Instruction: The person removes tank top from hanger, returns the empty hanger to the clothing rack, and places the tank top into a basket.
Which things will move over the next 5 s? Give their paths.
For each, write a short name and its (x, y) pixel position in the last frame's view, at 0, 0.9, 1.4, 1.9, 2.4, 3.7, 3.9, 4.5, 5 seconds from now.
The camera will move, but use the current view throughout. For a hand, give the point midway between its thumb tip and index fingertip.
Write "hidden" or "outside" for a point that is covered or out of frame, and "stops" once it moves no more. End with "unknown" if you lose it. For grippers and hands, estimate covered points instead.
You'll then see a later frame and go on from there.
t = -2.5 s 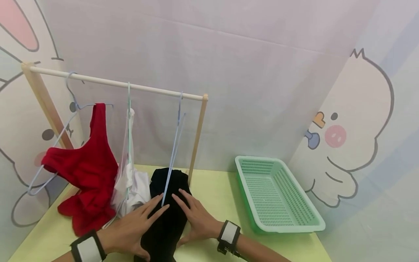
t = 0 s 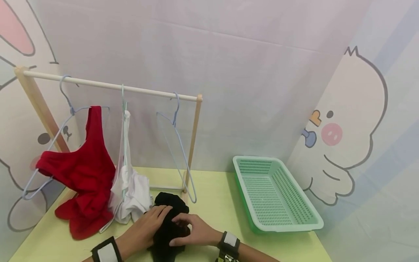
black tank top: (169, 223) (173, 228) (180, 228) (195, 227) (216, 216) (253, 192) (256, 188) (270, 183) (272, 195)
left hand: (168, 220) (181, 221) (190, 218) (205, 216) (222, 207) (253, 183) (257, 181) (265, 183) (273, 195)
right hand: (175, 230) (177, 221) (183, 219) (197, 215) (221, 203) (262, 181) (267, 178) (278, 177) (278, 187)

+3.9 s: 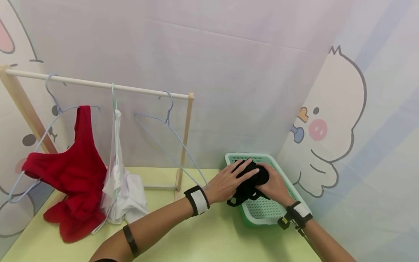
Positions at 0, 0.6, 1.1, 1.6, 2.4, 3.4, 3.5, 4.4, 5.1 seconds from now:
black tank top: (248, 183) (262, 178) (264, 188) (264, 195) (266, 197) (260, 195) stops
left hand: (248, 177) (256, 179) (265, 190) (263, 200) (261, 208) (241, 226) (239, 227) (215, 219) (195, 222)
right hand: (258, 174) (269, 172) (269, 182) (261, 196) (261, 193) (245, 179) (242, 178) (222, 175) (211, 173)

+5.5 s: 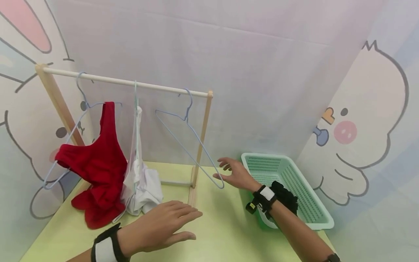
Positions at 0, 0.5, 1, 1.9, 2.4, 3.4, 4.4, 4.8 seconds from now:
left hand: (201, 225) (190, 220) (174, 201) (157, 175) (158, 164) (144, 130) stops
right hand: (219, 168) (210, 161) (204, 156) (195, 150) (194, 151) (197, 152) stops

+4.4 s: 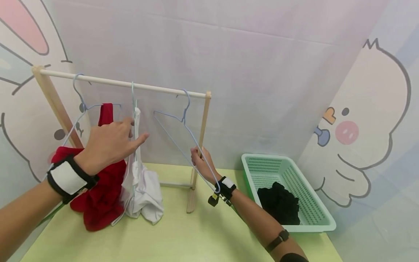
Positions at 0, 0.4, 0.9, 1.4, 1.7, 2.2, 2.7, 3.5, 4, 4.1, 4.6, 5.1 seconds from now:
white tank top: (141, 185) (141, 185) (141, 185) (139, 184) (138, 184) (136, 183) (133, 182) (120, 187) (113, 196) (111, 198) (113, 211) (117, 215)
mint green hanger: (134, 138) (134, 138) (134, 138) (133, 138) (131, 137) (129, 134) (125, 127) (110, 131) (103, 141) (100, 142) (100, 160) (101, 170)
left hand: (142, 132) (142, 135) (144, 132) (142, 132) (140, 131) (138, 128) (134, 123) (119, 134) (108, 149) (105, 152) (102, 174) (100, 185)

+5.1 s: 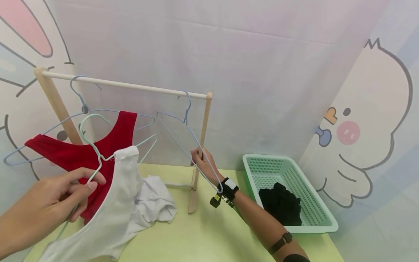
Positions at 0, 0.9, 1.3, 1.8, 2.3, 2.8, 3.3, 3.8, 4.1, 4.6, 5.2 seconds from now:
white tank top: (120, 215) (126, 213) (128, 211) (131, 212) (132, 213) (133, 213) (132, 213) (134, 213) (135, 213) (136, 212) (138, 211)
mint green hanger: (103, 171) (108, 182) (111, 187) (117, 194) (122, 197) (123, 198) (123, 198) (121, 200) (121, 200) (120, 202) (120, 203)
left hand: (102, 185) (110, 194) (112, 199) (118, 206) (123, 210) (123, 214) (122, 215) (119, 218) (118, 219) stops
right hand: (196, 155) (195, 177) (173, 190) (152, 181) (139, 180) (139, 182) (139, 185) (144, 183) (146, 183) (150, 181) (154, 179)

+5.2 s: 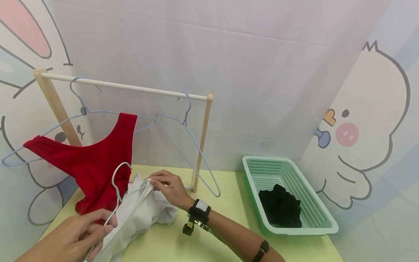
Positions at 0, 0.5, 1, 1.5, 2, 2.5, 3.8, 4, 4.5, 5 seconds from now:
left hand: (117, 225) (117, 227) (117, 230) (115, 230) (114, 232) (113, 232) (113, 235) (113, 233) (113, 230) (116, 229)
right hand: (153, 181) (155, 179) (158, 178) (160, 177) (161, 176) (162, 177) (162, 180) (162, 181) stops

